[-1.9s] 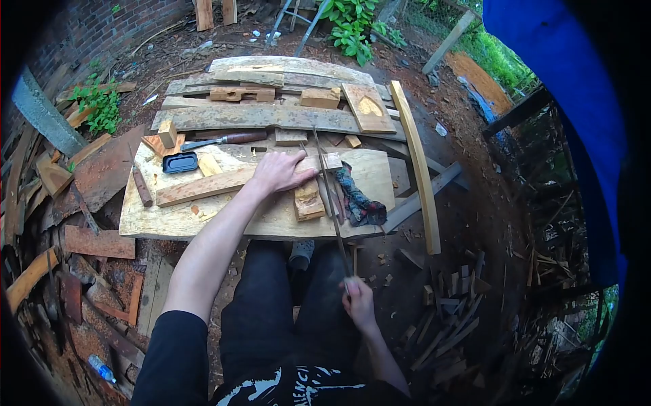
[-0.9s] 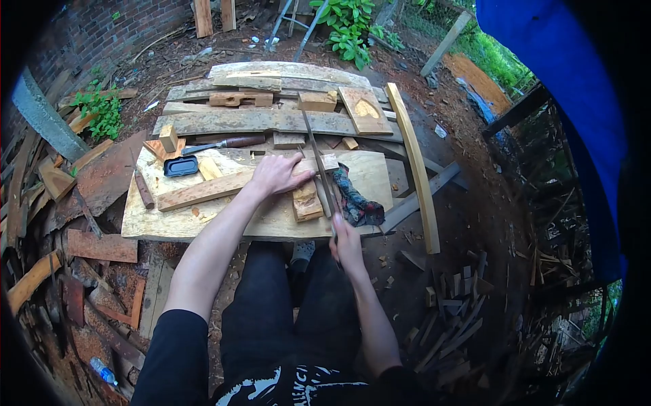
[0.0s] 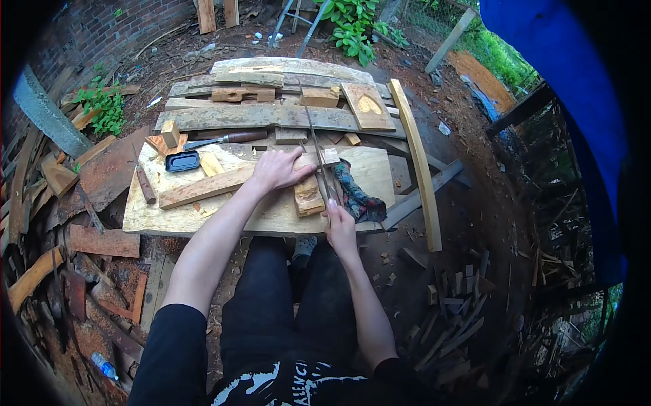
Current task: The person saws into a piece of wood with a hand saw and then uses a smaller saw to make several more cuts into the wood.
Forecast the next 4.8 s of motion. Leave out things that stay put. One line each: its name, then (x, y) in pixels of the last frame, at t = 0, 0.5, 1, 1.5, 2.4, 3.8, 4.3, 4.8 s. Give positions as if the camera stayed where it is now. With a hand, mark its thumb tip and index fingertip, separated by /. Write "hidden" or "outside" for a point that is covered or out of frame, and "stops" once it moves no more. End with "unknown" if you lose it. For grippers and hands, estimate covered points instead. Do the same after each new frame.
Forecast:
long wooden strip with notched end: (247, 177) (249, 178) (253, 181) (280, 163) (267, 177) stops
hand saw with black handle: (321, 166) (341, 239) (343, 251) (359, 247) (341, 215) (333, 182) stops
left hand: (315, 171)/(299, 154) (316, 170)/(296, 157) (290, 176)/(269, 161) (310, 160)/(284, 156) (305, 174)/(279, 161) (301, 158)/(278, 171) stops
right hand: (332, 206)/(326, 218) (358, 305)/(351, 310) (355, 309)/(351, 306) (366, 309)/(361, 300) (347, 261)/(344, 261) (340, 218)/(336, 226) (345, 232)/(336, 242) (340, 230)/(335, 237)

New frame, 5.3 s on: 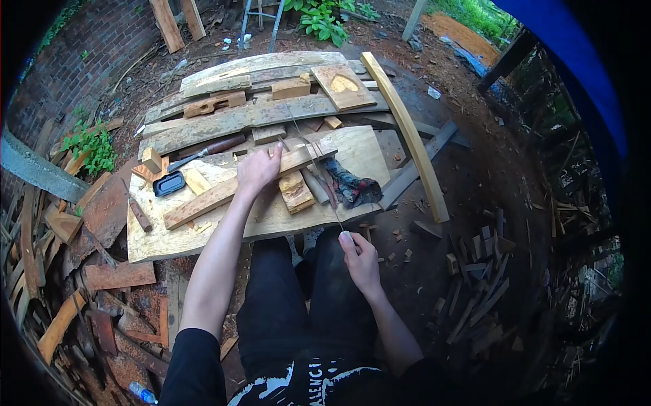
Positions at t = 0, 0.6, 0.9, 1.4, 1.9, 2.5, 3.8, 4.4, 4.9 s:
hand saw with black handle: (325, 188) (318, 171) (320, 179) (313, 157) (321, 170) (323, 181) (329, 191) (319, 167) (321, 177)
right hand: (342, 237)/(340, 242) (336, 215)/(332, 226) (337, 225)/(335, 235) (327, 196)/(328, 211) (337, 213)/(337, 224) (346, 229)/(343, 243) (353, 240)/(346, 252) (347, 219)/(335, 228) (342, 222)/(339, 237)

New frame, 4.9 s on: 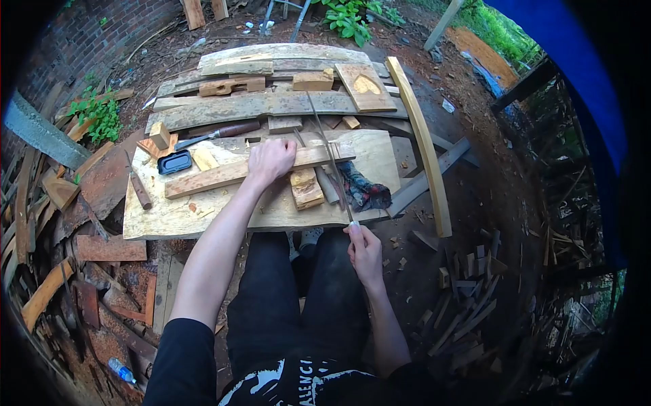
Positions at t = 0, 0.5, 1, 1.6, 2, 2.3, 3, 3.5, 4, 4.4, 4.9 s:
hand saw with black handle: (338, 178) (370, 143) (381, 142) stops
small saw with cloth-wrapped handle: (356, 182) (356, 182) (356, 182) (361, 166) (363, 186) (343, 192) (333, 168) (333, 169) (331, 169) (332, 170) (334, 175)
right hand: (352, 225)/(346, 239) (371, 189)/(380, 192) (381, 177)/(398, 174) (360, 163)/(366, 161) (363, 209)/(374, 200) (348, 215)/(356, 203) (338, 190)/(345, 177) (334, 186)/(345, 176) (323, 190)/(327, 177) (326, 187)/(339, 188) (329, 194)/(340, 190)

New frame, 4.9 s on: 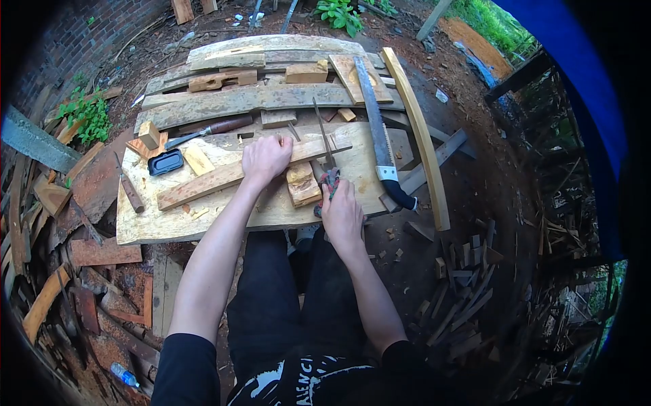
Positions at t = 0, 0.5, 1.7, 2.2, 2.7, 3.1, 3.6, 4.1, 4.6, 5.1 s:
small saw with cloth-wrapped handle: (332, 171) (333, 177) (338, 186) (333, 171) (338, 203) (331, 167) (338, 188) (329, 163) (335, 183) (344, 201)
right hand: (326, 191)/(338, 186) (328, 193)/(343, 182) (332, 194)/(348, 189) (331, 181)/(339, 184) (337, 210)/(344, 215) (329, 175)/(337, 180) (334, 200)/(341, 204) (327, 168)/(335, 173) (332, 192)/(341, 197) (342, 214)/(350, 219)

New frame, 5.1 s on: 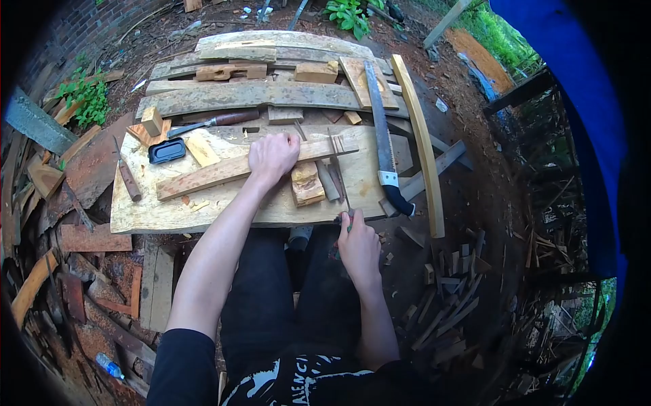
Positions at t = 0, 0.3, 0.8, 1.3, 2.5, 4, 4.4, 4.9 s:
small saw with cloth-wrapped handle: (347, 203) (335, 161) (344, 196) (344, 196) (338, 159) (340, 173) (348, 191) (336, 150)
right hand: (345, 216)/(353, 221) (333, 169)/(341, 174) (340, 204)/(348, 209) (341, 206)/(348, 210) (334, 161)/(343, 166) (344, 177)/(346, 190) (350, 192)/(350, 202) (337, 152)/(338, 163)

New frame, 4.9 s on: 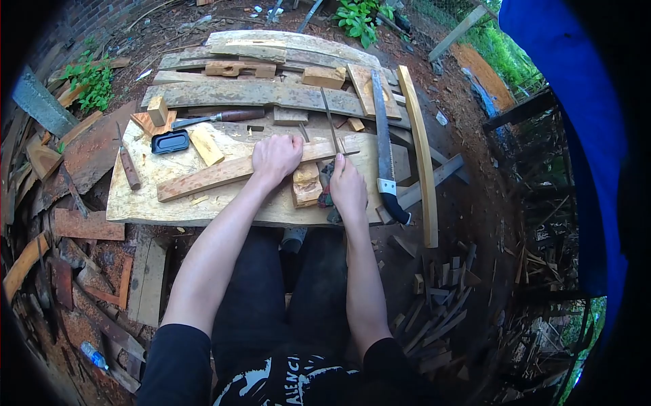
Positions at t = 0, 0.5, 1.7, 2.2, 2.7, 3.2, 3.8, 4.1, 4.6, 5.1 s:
small saw with cloth-wrapped handle: (339, 155) (343, 182) (339, 164) (341, 179) (345, 206) (339, 162) (345, 203) (341, 172) (349, 201) (340, 158)
right hand: (340, 156)/(340, 168) (345, 185)/(343, 195) (341, 166)/(341, 177) (342, 184)/(342, 195) (347, 210)/(347, 220) (340, 163)/(342, 178) (348, 207)/(349, 219) (344, 173)/(344, 187) (352, 201)/(351, 212) (343, 157)/(344, 172)

